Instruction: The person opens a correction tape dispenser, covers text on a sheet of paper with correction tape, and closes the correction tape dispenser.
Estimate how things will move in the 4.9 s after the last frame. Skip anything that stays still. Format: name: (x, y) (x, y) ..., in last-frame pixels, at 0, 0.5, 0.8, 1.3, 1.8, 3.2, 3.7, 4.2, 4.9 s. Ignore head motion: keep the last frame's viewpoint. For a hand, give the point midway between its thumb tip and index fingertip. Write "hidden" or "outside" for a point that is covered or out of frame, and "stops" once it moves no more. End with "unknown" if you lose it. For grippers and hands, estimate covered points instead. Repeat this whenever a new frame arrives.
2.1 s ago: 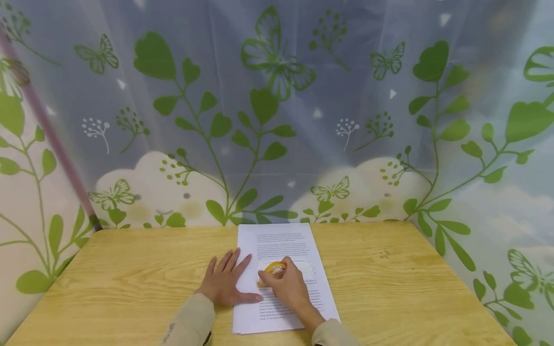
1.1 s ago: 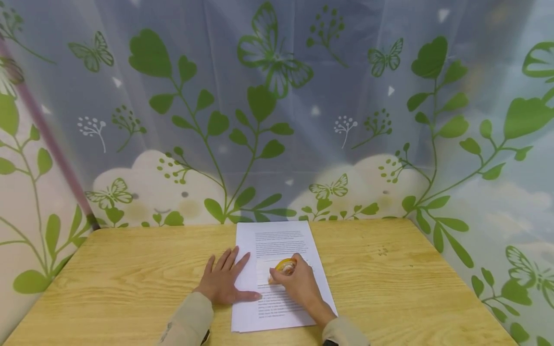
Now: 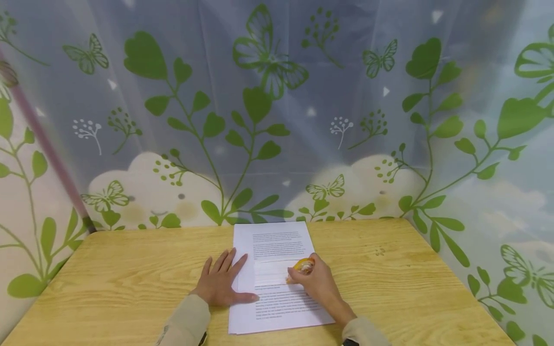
orange correction tape dispenser: (302, 268) (311, 267) (317, 267) (325, 266) (329, 266) (296, 269) (273, 273) (269, 273) (278, 273)
right hand: (296, 262) (303, 259) (308, 258) (316, 261) (319, 260) (287, 259) (266, 263) (263, 266) (272, 266)

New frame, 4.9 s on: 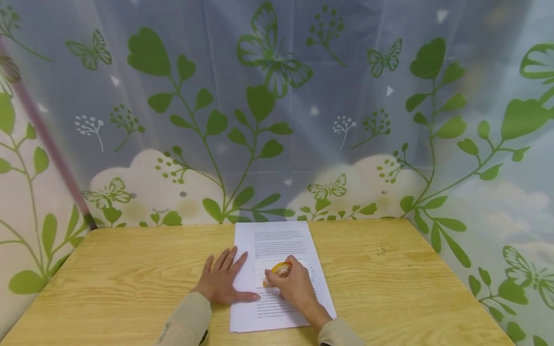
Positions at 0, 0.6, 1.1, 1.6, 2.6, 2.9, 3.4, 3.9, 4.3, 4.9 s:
orange correction tape dispenser: (280, 272) (285, 270) (295, 270) (306, 268) (322, 268) (325, 267) (329, 268) stops
right hand: (273, 265) (278, 265) (288, 264) (299, 263) (313, 262) (316, 262) stops

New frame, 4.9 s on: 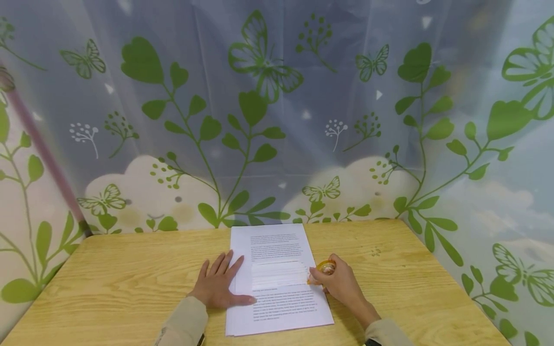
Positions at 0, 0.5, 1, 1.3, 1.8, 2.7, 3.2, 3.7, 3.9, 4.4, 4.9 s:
orange correction tape dispenser: (325, 270) (325, 270) (325, 270) (325, 270) (327, 267) (276, 273) (270, 276) (268, 276) (267, 276) (276, 276) (284, 277)
right hand: (316, 264) (315, 264) (315, 264) (315, 264) (318, 257) (271, 264) (264, 268) (261, 270) (262, 271) (270, 270) (278, 270)

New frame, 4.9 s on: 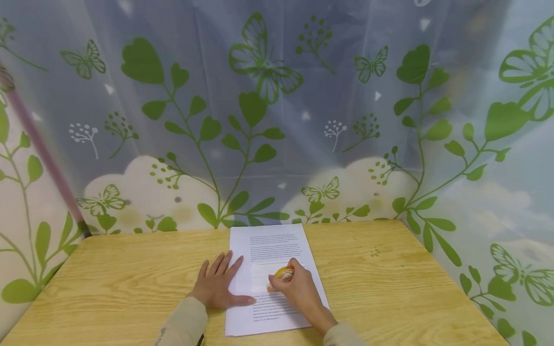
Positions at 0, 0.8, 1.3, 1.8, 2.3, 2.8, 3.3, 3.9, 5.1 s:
orange correction tape dispenser: (283, 277) (289, 276) (290, 277) (289, 276) (290, 276) (291, 269) (286, 267) (281, 269) (282, 272)
right hand: (277, 271) (284, 270) (284, 270) (284, 270) (284, 268) (284, 260) (281, 256) (280, 259) (282, 261)

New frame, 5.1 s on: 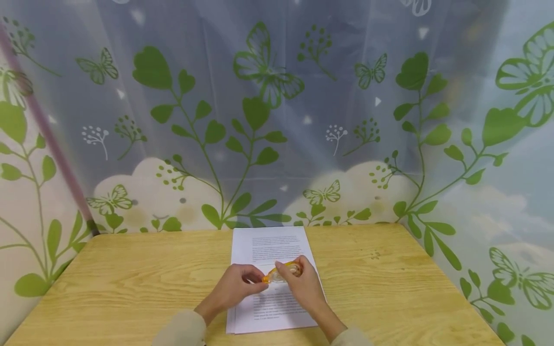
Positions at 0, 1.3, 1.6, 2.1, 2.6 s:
orange correction tape dispenser: (283, 272) (290, 260) (316, 254) (339, 260) (337, 267)
left hand: (268, 278) (260, 264) (249, 261) (239, 253) (235, 255)
right hand: (283, 261) (291, 256) (311, 248) (336, 256) (335, 265)

